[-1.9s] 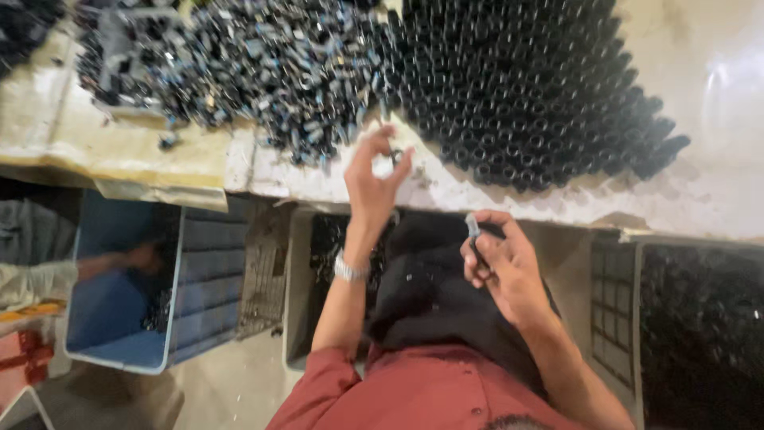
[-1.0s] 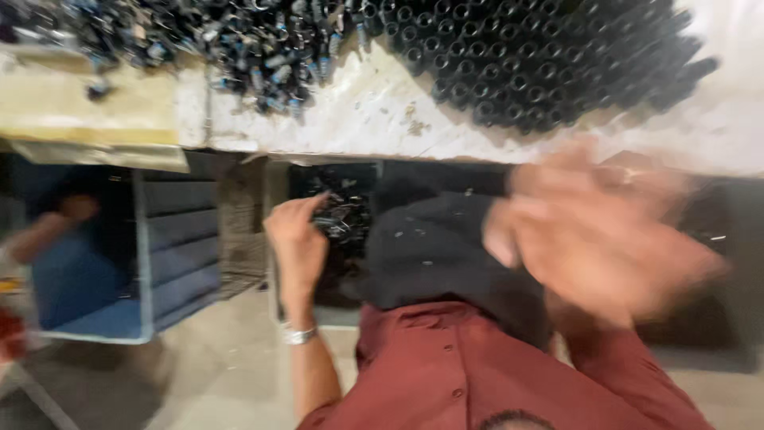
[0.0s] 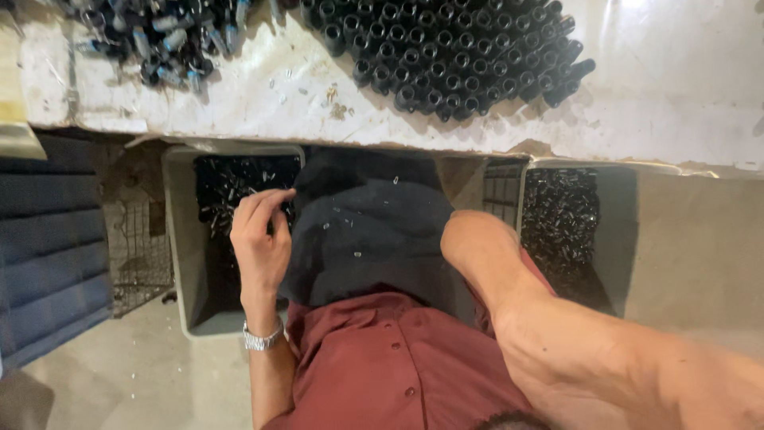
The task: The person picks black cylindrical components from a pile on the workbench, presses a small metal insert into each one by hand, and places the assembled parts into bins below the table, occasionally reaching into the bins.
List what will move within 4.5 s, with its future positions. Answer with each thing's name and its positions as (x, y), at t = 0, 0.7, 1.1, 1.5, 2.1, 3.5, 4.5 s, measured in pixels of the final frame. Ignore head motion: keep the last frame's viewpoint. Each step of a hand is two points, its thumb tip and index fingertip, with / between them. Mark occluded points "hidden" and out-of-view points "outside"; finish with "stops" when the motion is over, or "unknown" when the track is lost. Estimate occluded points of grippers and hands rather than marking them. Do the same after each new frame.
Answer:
grey-blue wired insert: hidden hidden hidden (229, 48) (273, 75) (422, 158) hidden
left hand: (276, 209)/(286, 193) (269, 166)/(274, 150) (264, 38)/(259, 24) (245, 82)/(256, 53) (294, 89)/(280, 60) (338, 60)/(317, 47) (240, 187)/(246, 166)

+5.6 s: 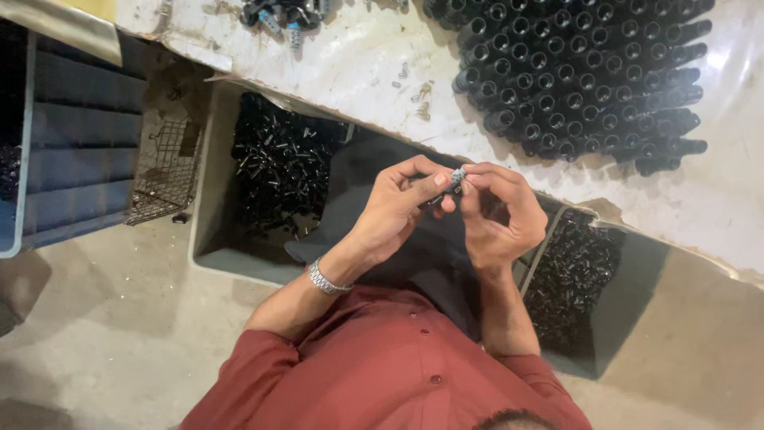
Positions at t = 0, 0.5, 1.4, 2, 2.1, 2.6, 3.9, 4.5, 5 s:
grey-blue wired insert: (456, 179) (499, 191) (462, 213) hidden hidden hidden hidden hidden hidden
grey-blue wired insert: hidden hidden hidden hidden hidden (351, 84) (464, 191) (470, 216) (511, 193)
left hand: (442, 178)/(450, 178) (455, 102)/(451, 87) (434, 200)/(452, 189) (305, 51)/(284, 27) (323, 37)/(303, 16) (352, 107)/(342, 84) (459, 208)/(459, 187) (462, 226)/(465, 208) (477, 133)/(486, 105)
right hand: (464, 179)/(475, 176) (505, 196)/(501, 181) (439, 206)/(460, 195) (440, 138)/(446, 129) (453, 137)/(458, 132) (462, 141)/(469, 133) (472, 198)/(480, 184) (474, 218)/(479, 206) (521, 208)/(513, 194)

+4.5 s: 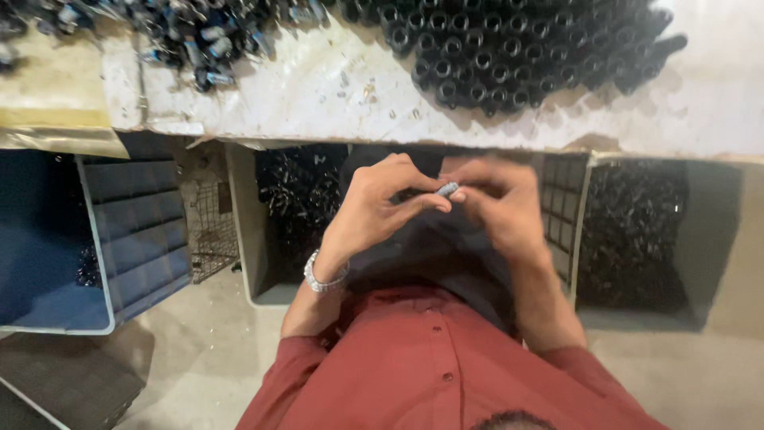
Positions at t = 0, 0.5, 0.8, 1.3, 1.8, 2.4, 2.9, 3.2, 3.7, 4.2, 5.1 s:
grey-blue wired insert: (446, 190) (480, 155) (429, 182) hidden hidden hidden hidden hidden hidden hidden hidden
black plastic tube: hidden (410, 97) (413, 175) hidden hidden hidden hidden hidden hidden hidden hidden
grey-blue wired insert: hidden hidden hidden hidden hidden hidden hidden hidden (373, 173) (431, 192) (530, 225)
left hand: (437, 203)/(435, 184) (422, 110)/(416, 81) (410, 188)/(423, 149) (332, 223)/(329, 184) (318, 279)/(320, 259) (271, 275)/(275, 249) (277, 109)/(283, 88) (247, 31)/(253, 11) (391, 159)/(381, 154) (411, 207)/(418, 199) (502, 172)/(513, 159)
right hand: (455, 191)/(457, 178) (491, 167)/(485, 155) (446, 189)/(448, 179) (453, 236)/(439, 226) (532, 256)/(537, 237) (448, 206)/(433, 189) (393, 147)/(384, 138) (435, 150)/(430, 136) (399, 160)/(409, 153) (430, 198)/(429, 181) (560, 216)/(522, 205)

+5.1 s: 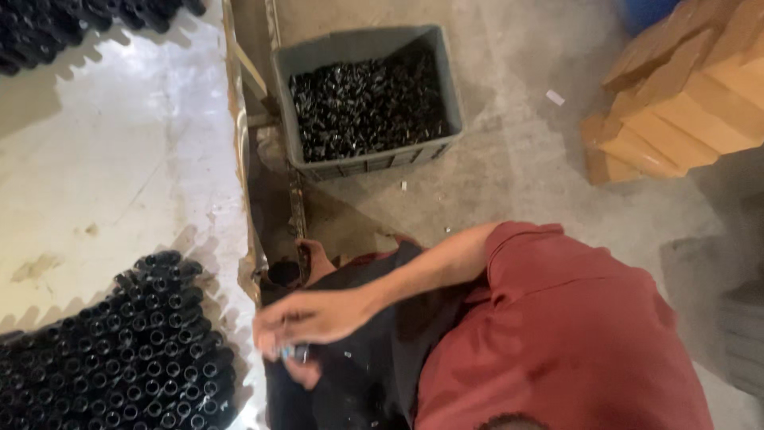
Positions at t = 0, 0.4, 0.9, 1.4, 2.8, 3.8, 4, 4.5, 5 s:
grey-blue wired insert: (290, 351) (264, 389) (264, 411) (268, 398) hidden hidden hidden hidden hidden
grey-blue wired insert: hidden hidden hidden hidden hidden outside outside outside (274, 424)
left hand: (257, 372)/(242, 368) (241, 389)/(224, 387) (240, 416)/(220, 418) outside outside outside outside outside outside
right hand: (272, 340)/(277, 357) (279, 384)/(242, 391) (282, 409)/(252, 420) (274, 395)/(264, 394) (263, 411)/(253, 418) outside outside outside (276, 419)/(263, 421)

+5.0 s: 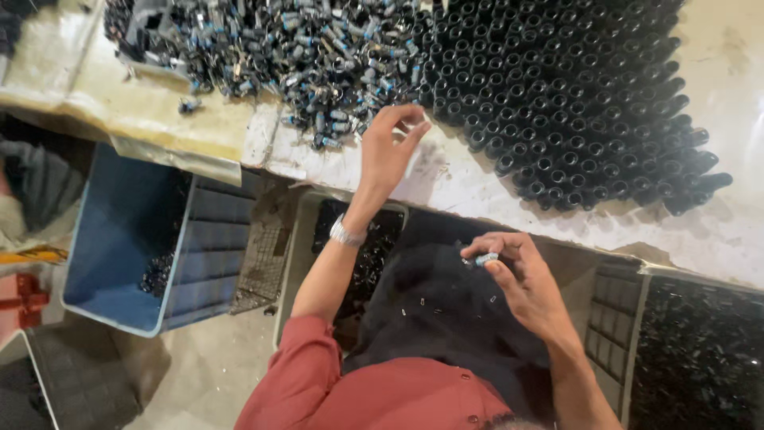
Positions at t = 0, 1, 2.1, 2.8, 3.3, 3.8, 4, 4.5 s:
grey-blue wired insert: hidden hidden (469, 224) (493, 246) (507, 242) hidden hidden hidden
left hand: (429, 129)/(421, 116) (449, 257)/(462, 243) (460, 227)/(453, 216) (451, 221)/(449, 209) (446, 150)/(428, 143) (458, 263)/(472, 250) (415, 256)/(424, 240) (365, 149)/(382, 122)
right hand: (488, 263)/(490, 249) (460, 273)/(456, 263) (488, 234)/(487, 226) (501, 247)/(501, 238) (507, 261)/(512, 233) (473, 266)/(479, 267) (446, 256)/(453, 245) (470, 206)/(473, 200)

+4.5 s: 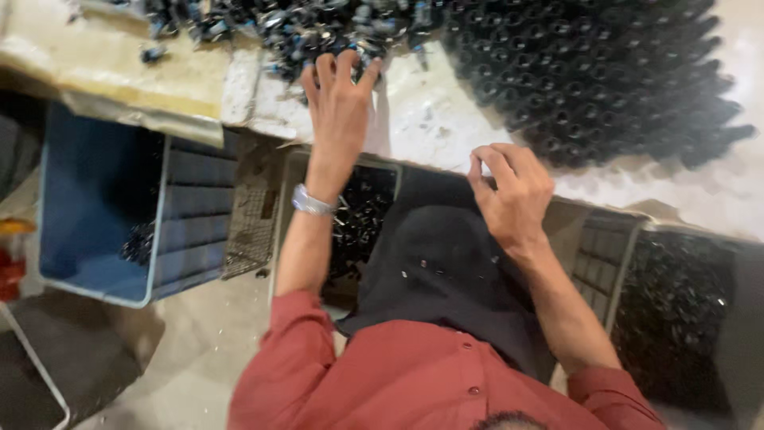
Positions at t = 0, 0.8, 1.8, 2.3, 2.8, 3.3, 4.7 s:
grey-blue wired insert: hidden (411, 120) (484, 202) (497, 210) (517, 208) (516, 201) hidden
left hand: (357, 98)/(377, 65) (418, 129)/(410, 117) (470, 214)/(479, 207) (488, 219)/(493, 214) (464, 192)/(460, 160) (458, 164)/(480, 138) (422, 133)/(416, 114)
right hand: (476, 160)/(480, 153) (483, 199)/(488, 194) (492, 213)/(500, 201) (502, 218)/(510, 211) (522, 213)/(523, 202) (526, 210)/(523, 201) (494, 167)/(492, 159)

